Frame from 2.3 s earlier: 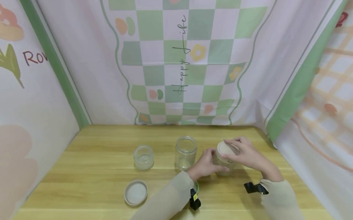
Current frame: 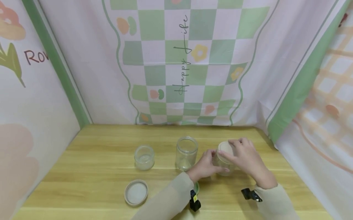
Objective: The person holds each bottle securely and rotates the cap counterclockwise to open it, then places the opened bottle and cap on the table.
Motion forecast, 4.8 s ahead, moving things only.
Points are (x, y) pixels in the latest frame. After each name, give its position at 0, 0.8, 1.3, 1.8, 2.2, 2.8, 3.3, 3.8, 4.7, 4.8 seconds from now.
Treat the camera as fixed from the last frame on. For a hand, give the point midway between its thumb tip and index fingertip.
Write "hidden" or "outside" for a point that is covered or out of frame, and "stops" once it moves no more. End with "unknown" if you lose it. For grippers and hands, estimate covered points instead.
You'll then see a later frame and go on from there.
beige jar lid: (227, 151) (228, 151) (229, 151) (229, 152) (228, 152) (228, 151) (228, 151) (229, 151) (234, 151) (235, 152)

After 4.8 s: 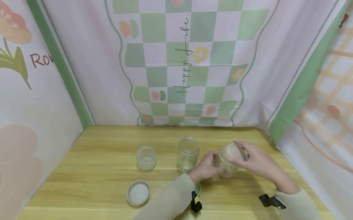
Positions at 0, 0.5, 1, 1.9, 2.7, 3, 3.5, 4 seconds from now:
beige jar lid: (237, 152) (244, 161) (243, 175) (236, 192) stops
left hand: (235, 165) (232, 163) (232, 163) (231, 162) (232, 162) (231, 162) (226, 169) (214, 172)
right hand: (239, 149) (245, 159) (247, 172) (243, 189) (242, 191) (241, 182) (241, 177) (240, 175)

